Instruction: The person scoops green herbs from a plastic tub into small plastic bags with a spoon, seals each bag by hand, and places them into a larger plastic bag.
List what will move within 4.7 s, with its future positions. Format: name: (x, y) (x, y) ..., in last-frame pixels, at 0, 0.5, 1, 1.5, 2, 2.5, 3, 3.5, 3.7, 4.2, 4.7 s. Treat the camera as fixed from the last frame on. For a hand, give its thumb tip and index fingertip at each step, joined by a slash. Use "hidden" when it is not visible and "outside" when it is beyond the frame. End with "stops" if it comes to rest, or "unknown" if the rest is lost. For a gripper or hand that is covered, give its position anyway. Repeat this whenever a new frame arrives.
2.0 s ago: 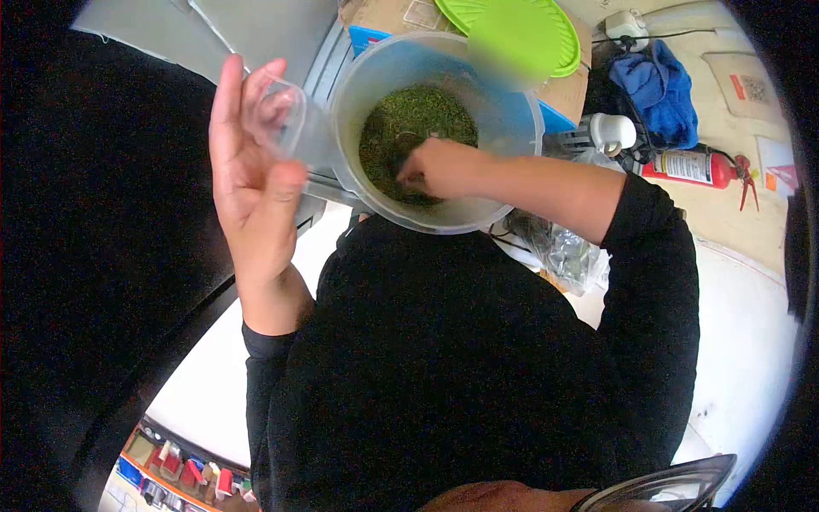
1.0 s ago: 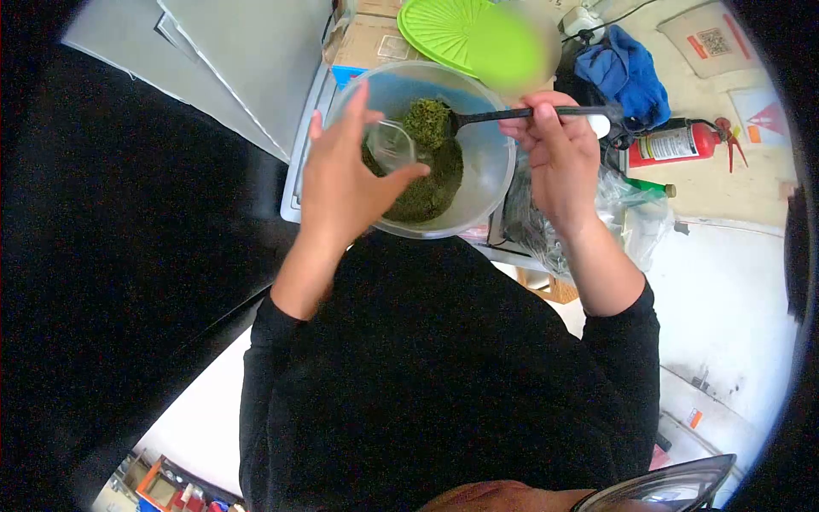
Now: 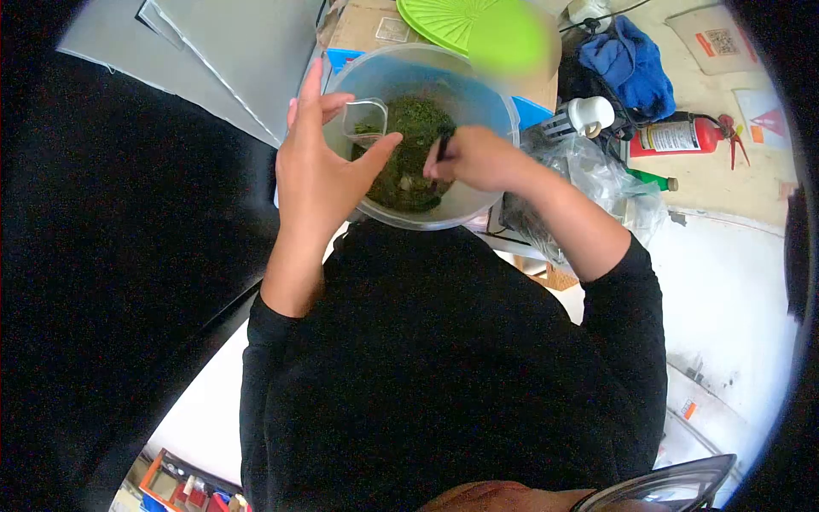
black long-handled spoon: (439, 154) (515, 123) (437, 121) (364, 126) stops
small clear zip bag: (366, 125) (400, 146) (442, 162) (542, 224) (596, 252) (614, 216) (630, 224) hidden hidden hidden hidden
small clear zip bag: hidden hidden hidden hidden hidden (502, 178) (518, 186) (545, 218) (504, 202) (461, 159) (429, 132)
left hand: (391, 137)/(318, 59) (422, 160)/(367, 68) (471, 176)/(415, 74) (545, 190)/(549, 178) (604, 233)/(604, 227) (508, 217)/(507, 206) (535, 221)/(530, 213) (551, 225)/(544, 217) (508, 209)/(502, 199) (477, 197)/(466, 197) (432, 180)/(429, 200)
right hand: (436, 171)/(439, 171) (559, 137)/(556, 126) (510, 189)/(497, 165) (579, 205)/(578, 199) (619, 245)/(615, 236) (639, 224)/(639, 214) (644, 239)/(652, 221) (594, 216)/(613, 180) (638, 211)/(652, 181) (504, 214)/(507, 190) (462, 190)/(462, 175)

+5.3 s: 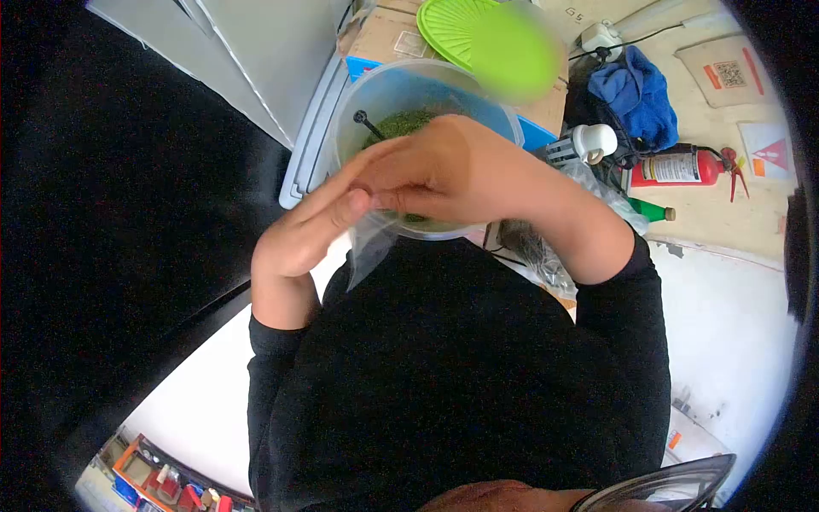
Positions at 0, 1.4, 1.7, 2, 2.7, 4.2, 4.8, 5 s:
black long-handled spoon: (377, 133) (489, 122) (538, 155) (493, 180) hidden hidden (423, 214) (423, 214)
small clear zip bag: (371, 241) (360, 136) (439, 147) (443, 150) (470, 186) (647, 265) (601, 242) (626, 255)
small clear zip bag: hidden hidden hidden hidden hidden hidden (537, 209) (480, 202)
large clear plastic bag: (563, 237) (563, 237) (563, 237) (563, 237) (563, 237) (563, 237) (590, 246) (581, 234)
left hand: (357, 187)/(389, 141) (390, 152)/(303, 70) (461, 167)/(415, 72) (461, 163)/(421, 78) (466, 162)/(465, 145) (593, 263)/(602, 252) (537, 250)/(547, 235) (473, 229)/(473, 225)
right hand: (387, 202)/(382, 194) (516, 107)/(500, 103) (551, 162)/(545, 154) (507, 201)/(497, 195) (493, 179)/(501, 158) (671, 253)/(664, 245) (610, 252)/(619, 232) (659, 258)/(662, 249)

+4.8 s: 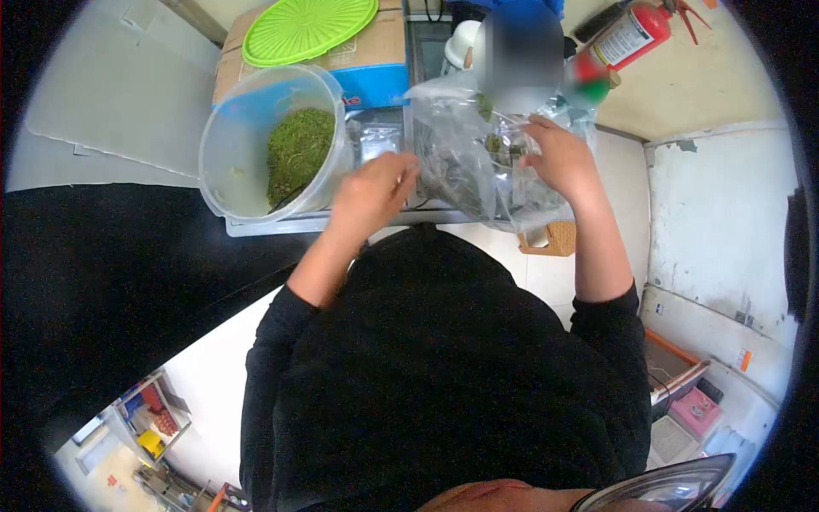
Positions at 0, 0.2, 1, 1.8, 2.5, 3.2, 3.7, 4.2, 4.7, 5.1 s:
black long-handled spoon: (287, 200) (287, 200) hidden hidden (325, 195) (332, 150) (356, 78) (373, 136) (307, 154) (272, 165)
small clear zip bag: (380, 143) (379, 163) (311, 133) (227, 187) (135, 210) (141, 181) (165, 169) (212, 158) (216, 159) (247, 184)
left hand: (406, 185)/(409, 165) (384, 192)/(384, 189) (311, 175)/(310, 175) (229, 199)/(223, 224) (109, 213)/(147, 165) (151, 196)/(114, 183) (196, 168)/(133, 155) (241, 157)/(176, 125) (234, 153)/(177, 126) (243, 161)/(247, 151)
right hand: (527, 151)/(528, 122) (553, 117)/(550, 103) (329, 188)/(318, 171) (254, 198)/(235, 198) (273, 180)/(264, 194) (258, 139)/(265, 158) (272, 52)/(267, 77) (244, 162)/(236, 159) (260, 160)/(249, 130) (270, 152)/(273, 145)

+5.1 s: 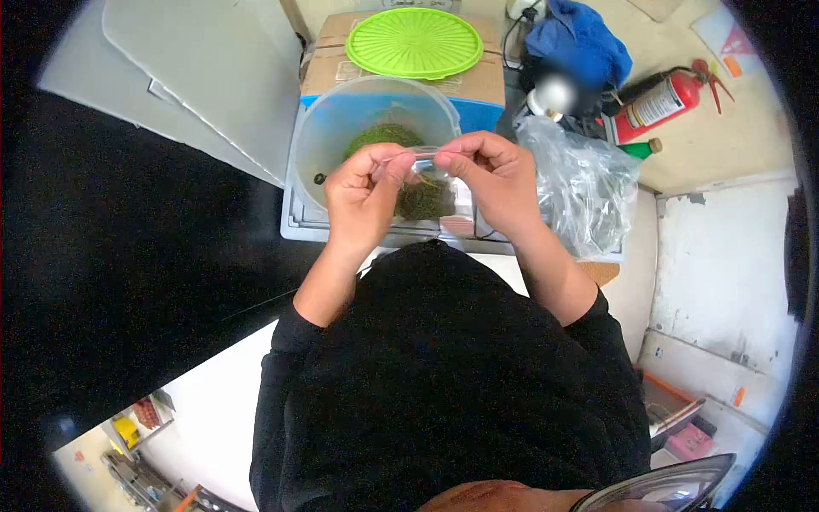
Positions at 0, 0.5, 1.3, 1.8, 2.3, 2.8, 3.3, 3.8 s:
black long-handled spoon: (322, 179) (322, 179) (322, 179) (322, 179) (322, 179) (322, 179) (354, 176) (387, 174)
small clear zip bag: (421, 183) (538, 205) (608, 188) hidden hidden hidden hidden hidden
small clear zip bag: hidden hidden (461, 189) (503, 190) (426, 181) (353, 201) (267, 238) (231, 184)
left hand: (406, 159)/(409, 151) (505, 186)/(509, 181) (460, 212)/(458, 211) (498, 194)/(482, 199) (429, 209)/(423, 220) (335, 213)/(324, 232) (248, 212)/(281, 164) (236, 208)/(205, 163)
right hand: (441, 159)/(441, 153) (546, 199)/(545, 196) (635, 184)/(647, 163) (519, 212)/(521, 187) (442, 223)/(436, 205) (386, 229)/(368, 223) (281, 159)/(284, 157) (363, 174)/(380, 169)

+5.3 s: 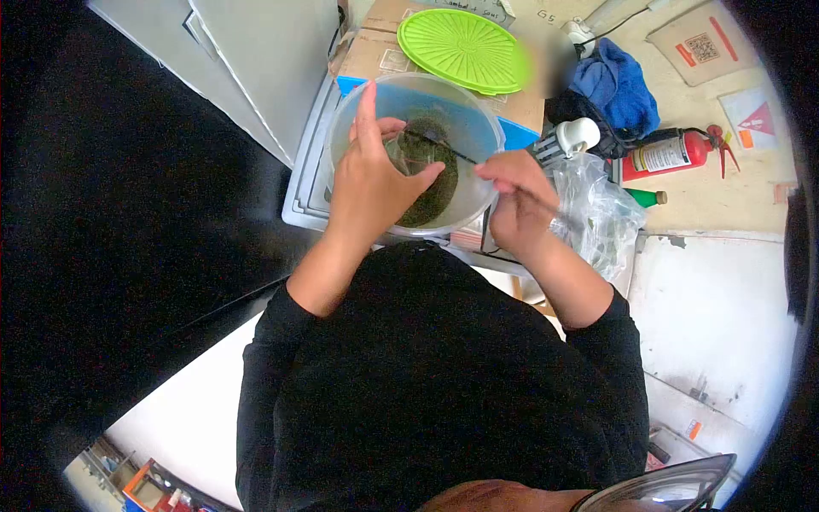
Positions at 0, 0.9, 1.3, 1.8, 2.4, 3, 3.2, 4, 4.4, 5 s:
black long-handled spoon: (473, 164) (407, 157) (385, 156) (385, 156) (385, 156) (385, 156) (385, 156) (385, 156) (385, 156) (395, 171)
small clear zip bag: (412, 156) (465, 178) (544, 220) (593, 243) (633, 236) hidden hidden hidden hidden hidden
small clear zip bag: hidden hidden hidden hidden (475, 200) (536, 216) (523, 206) (426, 205) (346, 242) (277, 153)
left hand: (433, 167)/(368, 86) (458, 157)/(451, 141) (525, 189)/(524, 179) (578, 221)/(579, 216) (465, 219)/(463, 216) (541, 233)/(532, 237) (530, 225)/(520, 234) (391, 207)/(376, 221) (323, 207)/(364, 172) (256, 168)/(253, 117)
right hand: (490, 175)/(480, 166) (472, 173)/(478, 153) (551, 191)/(547, 183) (596, 236)/(595, 226) (649, 238)/(651, 232) (555, 246)/(557, 220) (536, 241)/(534, 213) (443, 241)/(434, 232) (372, 200)/(366, 196) (389, 153)/(398, 148)

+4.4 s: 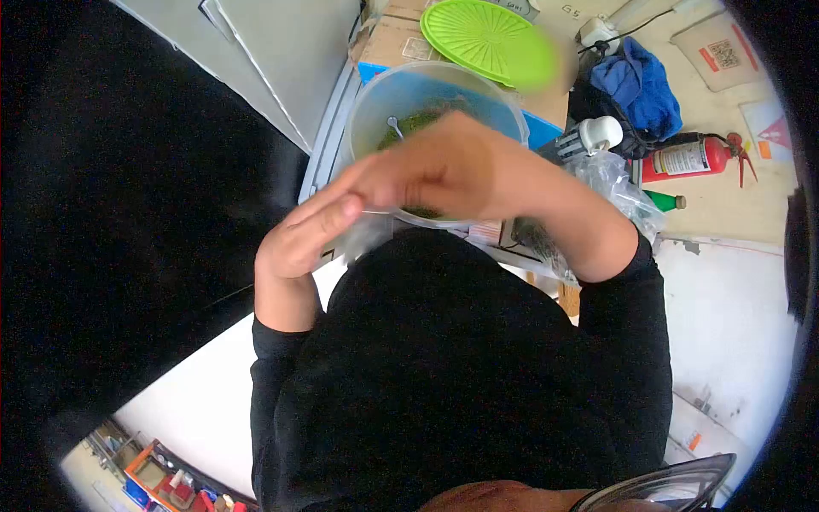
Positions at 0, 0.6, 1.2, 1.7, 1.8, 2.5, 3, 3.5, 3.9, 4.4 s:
black long-handled spoon: (399, 133) (415, 161) (401, 145) (451, 107) (474, 101) (499, 178) (457, 156) (424, 141) stops
small clear zip bag: (366, 233) (296, 139) (312, 125) (325, 120) (345, 116) (448, 144) (466, 153) (529, 201) (574, 226) (626, 233)
left hand: (343, 197)/(386, 161) (273, 153)/(271, 102) (315, 159)/(234, 99) (345, 139)/(253, 83) (380, 138)/(287, 70) (467, 159)/(415, 76) (474, 147)/(435, 93) (529, 165)/(531, 157) (575, 199)/(576, 185) (516, 236)/(514, 230)
right hand: (395, 191)/(389, 186) (410, 143)/(418, 137) (390, 148)/(387, 145) (450, 89)/(448, 91) (481, 82)/(478, 80) (492, 194)/(486, 169) (463, 178)/(476, 141) (555, 176)/(548, 166) (588, 205)/(581, 197) (659, 215)/(659, 207)

